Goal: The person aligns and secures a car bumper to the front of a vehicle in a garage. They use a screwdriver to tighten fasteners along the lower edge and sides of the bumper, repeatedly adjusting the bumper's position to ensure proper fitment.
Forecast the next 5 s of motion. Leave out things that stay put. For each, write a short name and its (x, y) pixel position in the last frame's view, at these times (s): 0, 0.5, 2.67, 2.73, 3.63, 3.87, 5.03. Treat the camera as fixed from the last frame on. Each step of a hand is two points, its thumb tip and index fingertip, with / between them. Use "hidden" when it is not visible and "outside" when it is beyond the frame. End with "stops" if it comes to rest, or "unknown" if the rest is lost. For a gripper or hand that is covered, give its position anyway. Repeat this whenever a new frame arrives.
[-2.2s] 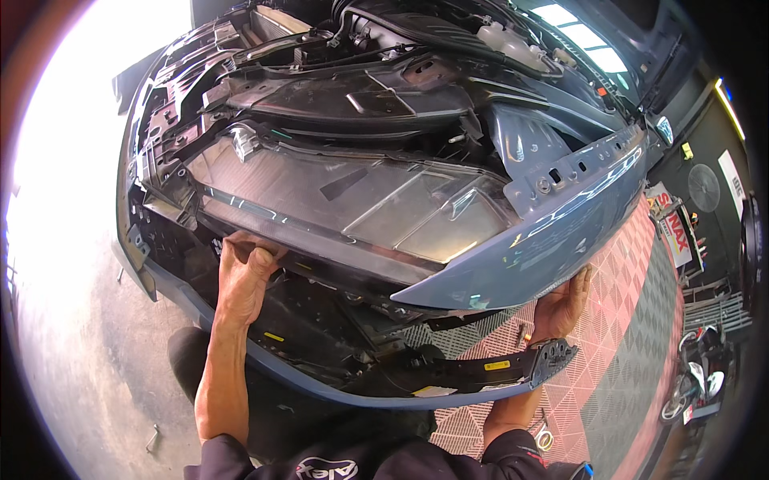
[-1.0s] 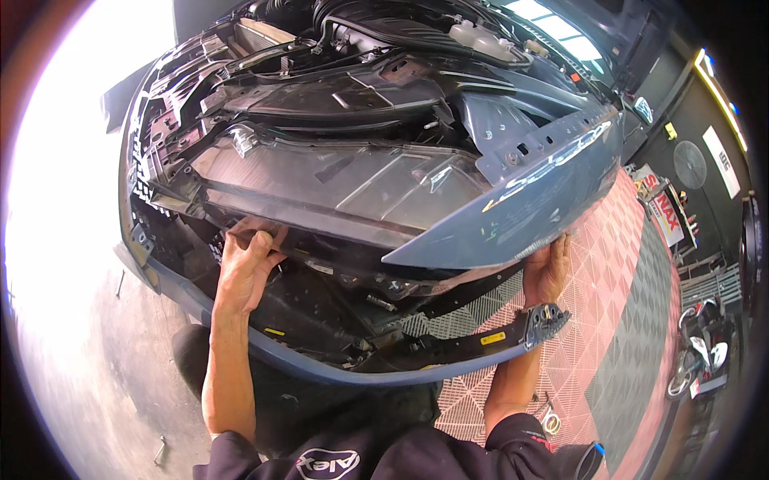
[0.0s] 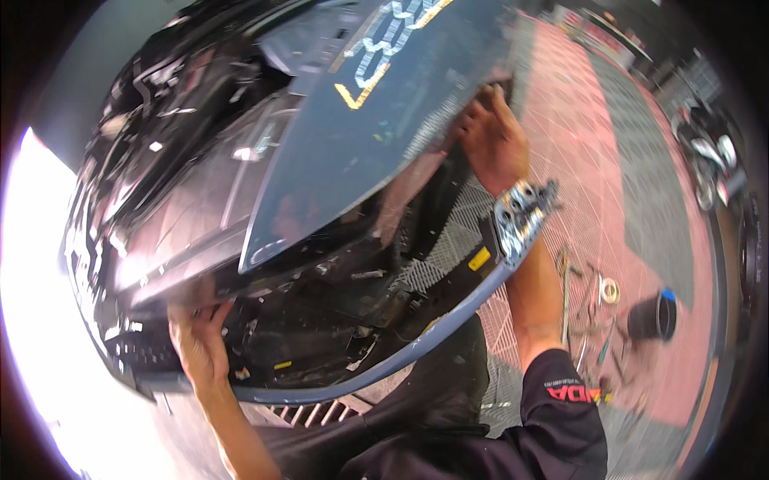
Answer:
car headlight assembly: (270, 222) (217, 249) (301, 176) (221, 166) (194, 229) (214, 240) (252, 206)
left hand: (170, 310)/(177, 283) (185, 288)/(186, 264) (173, 244)/(185, 188) (168, 254)/(181, 198) (184, 252)/(195, 213) (196, 269)/(202, 227) (215, 264)/(219, 241)
right hand: (502, 89)/(472, 86) (591, 264)/(573, 239) outside outside outside outside (176, 271)/(173, 258)

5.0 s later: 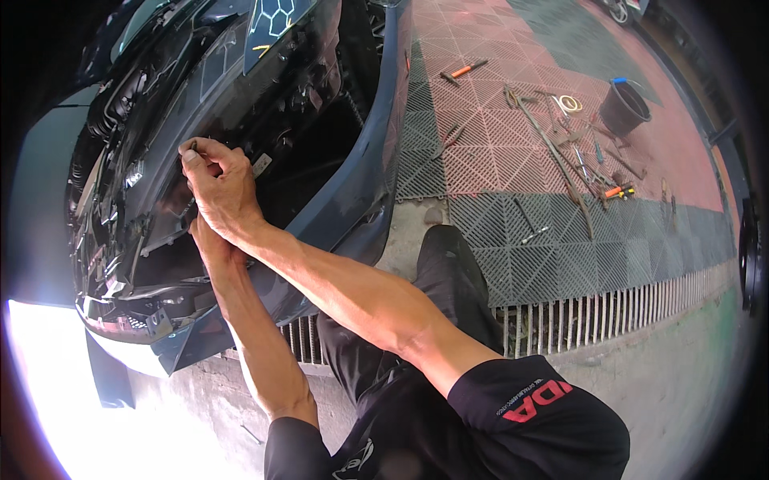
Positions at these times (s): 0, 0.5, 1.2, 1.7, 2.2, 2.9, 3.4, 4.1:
car headlight assembly: (228, 126) (212, 129) (207, 122) (194, 140) (194, 136) (237, 127) (236, 94) (240, 85)
small screw: (190, 145) (182, 148) (187, 146) (204, 230) hidden hidden hidden hidden
left hand: (216, 186)/(214, 175) (196, 199)/(207, 192) (194, 170)/(182, 143) (200, 235)/(212, 235) (189, 214)/(194, 190) (187, 217)/(193, 192) (257, 213)/(265, 212) (260, 154)/(252, 151)
right hand: (185, 160)/(180, 160) (180, 160)/(176, 157) (192, 149)/(187, 141) (235, 92)/(222, 116) (274, 66)/(249, 113) (329, 71)/(296, 86) (337, 52)/(308, 75) (334, 52)/(301, 68)

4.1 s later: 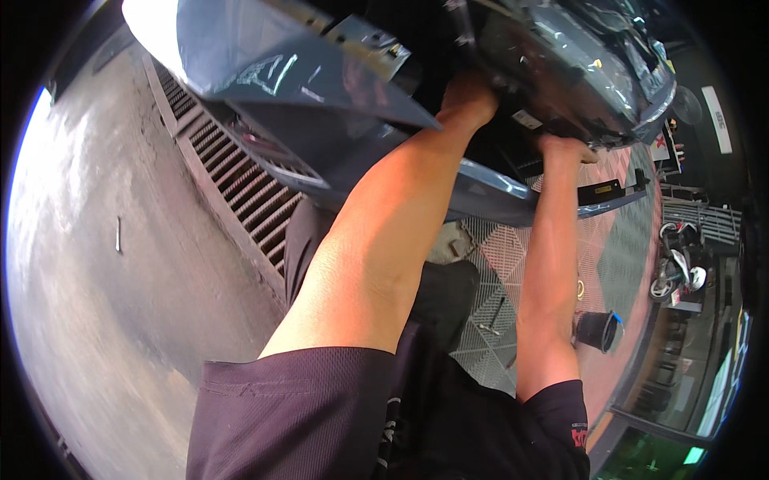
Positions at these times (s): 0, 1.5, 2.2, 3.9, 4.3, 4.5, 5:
car headlight assembly: (559, 66) (513, 54) (513, 52) (505, 53) (511, 53) (512, 59) (516, 63)
left hand: (503, 99)/(493, 85) (457, 86)/(455, 80) (467, 70)/(456, 66) (446, 70)/(438, 55) (460, 65)/(447, 50) (471, 77)/(454, 62) (468, 80)/(466, 64)
right hand: (602, 148)/(572, 111) (588, 152)/(538, 126) (588, 151)/(538, 123) (582, 150)/(532, 122) (585, 148)/(536, 116) (592, 155)/(548, 122) (591, 153)/(572, 119)

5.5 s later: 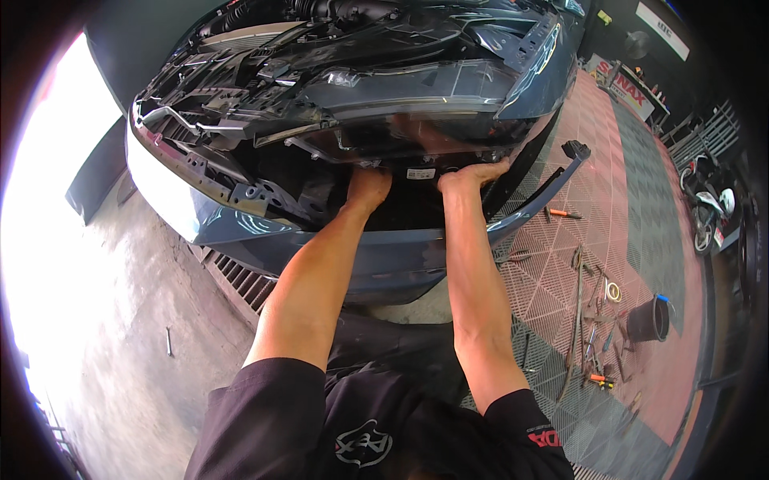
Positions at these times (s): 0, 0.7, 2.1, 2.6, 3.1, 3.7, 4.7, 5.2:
left hand: (384, 165)/(383, 156) (386, 157)/(384, 154) (376, 149)/(388, 154) (387, 157)/(389, 158) (384, 161)/(378, 149) (391, 178)/(393, 173) (393, 180)/(395, 184) (382, 173)/(382, 164)

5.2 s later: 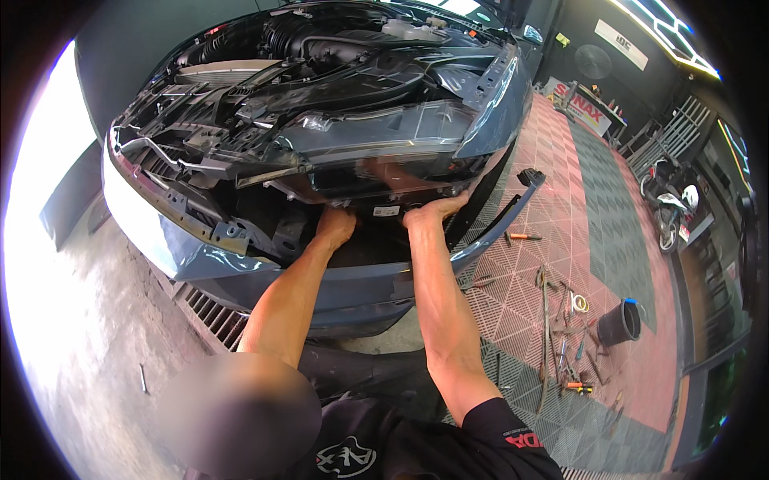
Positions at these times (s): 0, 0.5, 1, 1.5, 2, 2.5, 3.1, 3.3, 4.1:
left hand: (353, 211)/(352, 202) (353, 211)/(350, 203) (355, 207)/(356, 200) (348, 201)/(347, 191) (346, 202)/(351, 197) (351, 207)/(351, 198) (339, 205)/(340, 194) (328, 204)/(335, 199) (343, 199)/(346, 197)
right hand: (472, 193)/(447, 173) (471, 194)/(448, 174) (473, 196)/(451, 176) (470, 199)/(445, 183) (464, 198)/(442, 181) (464, 203)/(445, 192) (473, 202)/(445, 186) (468, 200)/(439, 190) (467, 199)/(438, 186)

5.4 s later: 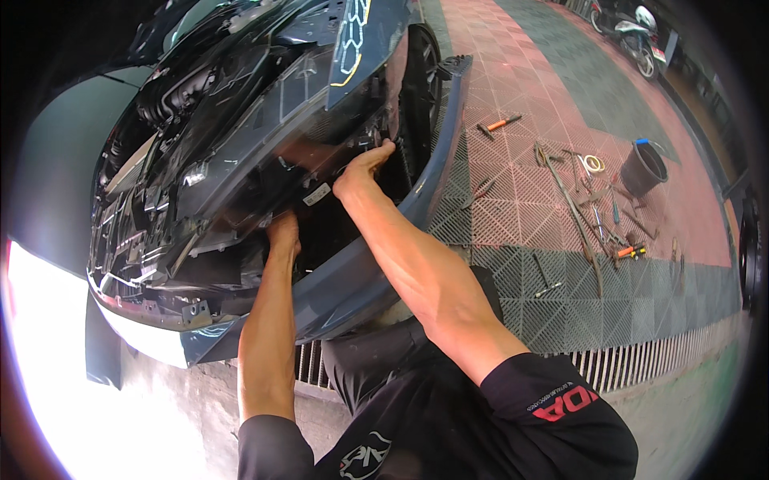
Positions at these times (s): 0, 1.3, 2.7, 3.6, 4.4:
left hand: (293, 199)/(291, 190) (274, 202)/(275, 195) (272, 192)/(273, 193) (279, 191)/(281, 188) (283, 193)/(285, 188)
right hand: (398, 137)/(373, 139) (377, 136)/(342, 159) (388, 137)/(351, 134) (387, 138)/(356, 135) (391, 135)/(355, 140)

